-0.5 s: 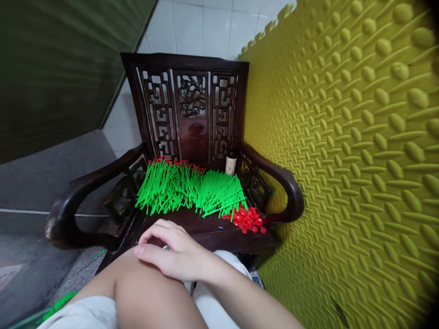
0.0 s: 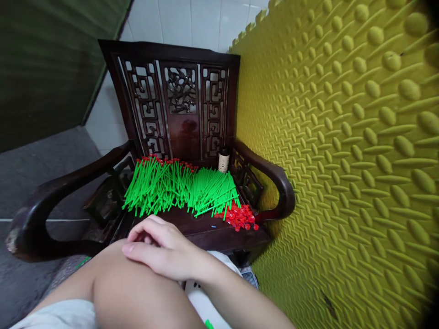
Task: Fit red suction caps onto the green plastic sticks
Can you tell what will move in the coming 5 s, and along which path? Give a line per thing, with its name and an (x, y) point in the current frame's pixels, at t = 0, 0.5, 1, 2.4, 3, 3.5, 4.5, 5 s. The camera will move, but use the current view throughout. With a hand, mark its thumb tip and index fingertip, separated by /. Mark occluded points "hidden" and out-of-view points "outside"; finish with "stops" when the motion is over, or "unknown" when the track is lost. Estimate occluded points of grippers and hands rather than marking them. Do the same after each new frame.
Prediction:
bunch of green plastic sticks: hidden (187, 254) (218, 211) (216, 246) (219, 248) (212, 241) (188, 229) (133, 213)
green plastic stick: hidden hidden hidden (212, 244) (214, 246) (209, 242) (265, 255) (147, 166)
red suction cap: hidden hidden (246, 221) (257, 246) (257, 248) (256, 241) (331, 291) (160, 118)
right hand: (123, 255)/(131, 253) (238, 212)/(236, 219) (244, 219)/(243, 223) (257, 241)/(253, 233) (258, 240)/(256, 239) (257, 238)/(255, 234) (346, 293)/(333, 286) (305, 266)/(288, 241)

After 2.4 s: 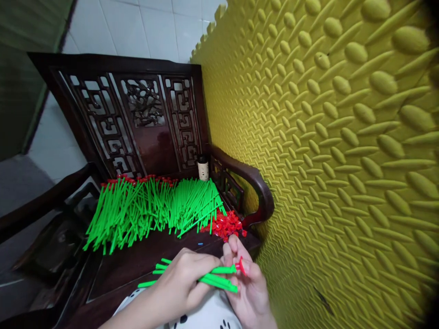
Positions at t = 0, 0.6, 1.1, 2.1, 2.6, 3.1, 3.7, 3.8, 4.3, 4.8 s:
bunch of green plastic sticks: (198, 277) (201, 278) (192, 271) (164, 262) (90, 258) (85, 227) (89, 216) (90, 214) (88, 217) (122, 233)
green plastic stick: (192, 276) (195, 278) (188, 274) (251, 276) (106, 193) (96, 212) (96, 211) (97, 211) hidden hidden
red suction cap: (241, 267) (243, 267) (241, 259) (321, 303) (116, 136) (101, 187) (102, 183) (103, 183) hidden hidden
left hand: (218, 278)/(220, 286) (216, 278)/(225, 282) (220, 273)/(222, 272) (186, 258)/(196, 252) (109, 226)/(113, 228) (95, 222)/(90, 229) (96, 213)/(89, 221) (98, 212)/(90, 220) (106, 213)/(91, 224) unknown
right hand: (240, 261)/(236, 250) (241, 258)/(241, 255) (241, 255)/(239, 250) (335, 304)/(323, 296) (293, 276)/(273, 250) (237, 251)/(231, 245) (230, 248)/(227, 248) (230, 247)/(227, 247) (233, 242)/(232, 243) (242, 239)/(239, 235)

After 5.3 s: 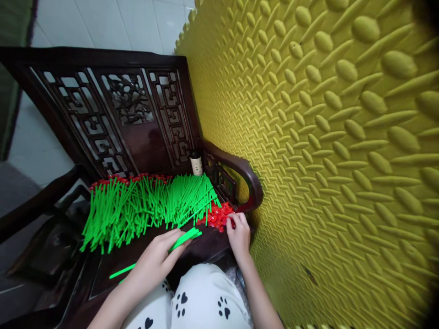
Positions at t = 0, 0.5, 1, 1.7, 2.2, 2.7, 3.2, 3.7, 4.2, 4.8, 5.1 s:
bunch of green plastic sticks: (168, 248) (174, 262) (171, 268) (167, 273) (174, 283) (182, 294) (191, 306) (189, 307) (189, 304) (184, 301) (186, 302)
green plastic stick: hidden (170, 261) (167, 266) (164, 267) (169, 275) (173, 285) (182, 292) (178, 292) (176, 292) (173, 291) (175, 288)
red suction cap: (228, 219) (217, 249) (216, 261) (217, 260) (229, 272) (243, 287) (247, 290) (243, 286) (241, 285) (236, 289) (241, 292)
left hand: (189, 243)/(194, 243) (192, 260)/(200, 254) (191, 264)/(200, 259) (191, 270)/(198, 260) unknown
right hand: (228, 219)/(225, 219) (215, 249)/(217, 242) (214, 262)/(212, 255) (218, 260)/(217, 255) unknown

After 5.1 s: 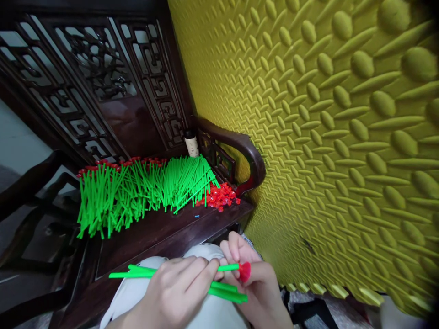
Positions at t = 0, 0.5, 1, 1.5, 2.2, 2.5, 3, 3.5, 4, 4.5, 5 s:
bunch of green plastic sticks: (187, 283) (187, 283) (187, 282) (188, 288) (190, 294) (188, 290) (186, 290) (187, 293) (186, 293) (183, 286) (190, 281)
red suction cap: (244, 271) (244, 274) (242, 270) (244, 273) (247, 280) (244, 274) (241, 279) (242, 278) (241, 277) (236, 273) (240, 268)
left hand: (211, 276)/(219, 264) (212, 274)/(219, 264) (211, 273)/(217, 263) (210, 276)/(217, 266) (212, 290)/(222, 275) (210, 281)/(220, 271) (208, 282)/(217, 272) (211, 291)/(217, 273) (211, 286)/(216, 273) (208, 281)/(217, 271) (212, 275)/(224, 266)
right hand: (238, 282)/(240, 262) (241, 277)/(244, 265) (245, 270)/(244, 263) (241, 266)/(241, 268) (242, 272)/(243, 268) (242, 268)/(243, 265) (242, 277)/(242, 272) (240, 271)/(242, 270) (237, 273)/(240, 268) (235, 269)/(236, 265) (242, 267)/(236, 256)

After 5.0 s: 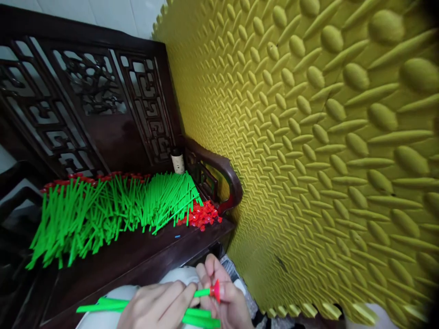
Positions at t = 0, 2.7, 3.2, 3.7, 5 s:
bunch of green plastic sticks: (161, 312) (13, 262) (32, 244) (28, 247) (94, 283)
green plastic stick: (145, 301) (61, 211) hidden hidden hidden
left hand: (186, 302)/(200, 290) (68, 213)/(59, 216) (93, 204)/(79, 214) (100, 197)/(79, 209) (143, 251)/(138, 272)

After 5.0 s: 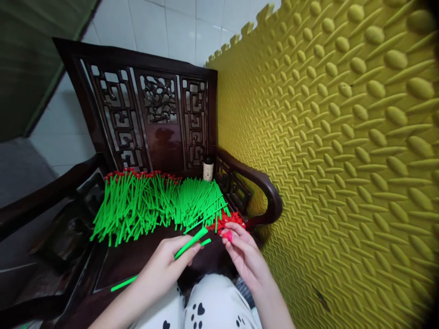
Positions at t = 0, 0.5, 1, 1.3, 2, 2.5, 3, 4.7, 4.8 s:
bunch of green plastic sticks: (165, 262) (155, 287) (143, 309) (137, 322) (145, 327) (140, 327) (81, 325) (94, 232) (108, 230)
green plastic stick: (165, 262) (152, 283) (132, 295) (121, 305) (124, 311) (119, 314) (189, 270) hidden hidden
red suction cap: (228, 236) (217, 271) (209, 286) (203, 298) (203, 292) (202, 287) (257, 243) hidden hidden
left hand: (200, 246)/(193, 263) (187, 279)/(200, 269) (173, 297)/(187, 282) (172, 306)/(184, 291) (173, 309)/(190, 289) (176, 301)/(191, 283) (119, 322)/(145, 283) (136, 198)/(126, 198) (142, 202)/(137, 199)
right hand: (227, 234)/(226, 227) (216, 271)/(219, 261) (207, 284)/(211, 280) (204, 297)/(203, 289) (202, 289)/(205, 278) (200, 285)/(204, 269) (251, 244)/(256, 237) (262, 258)/(267, 260) (257, 243)/(258, 244)

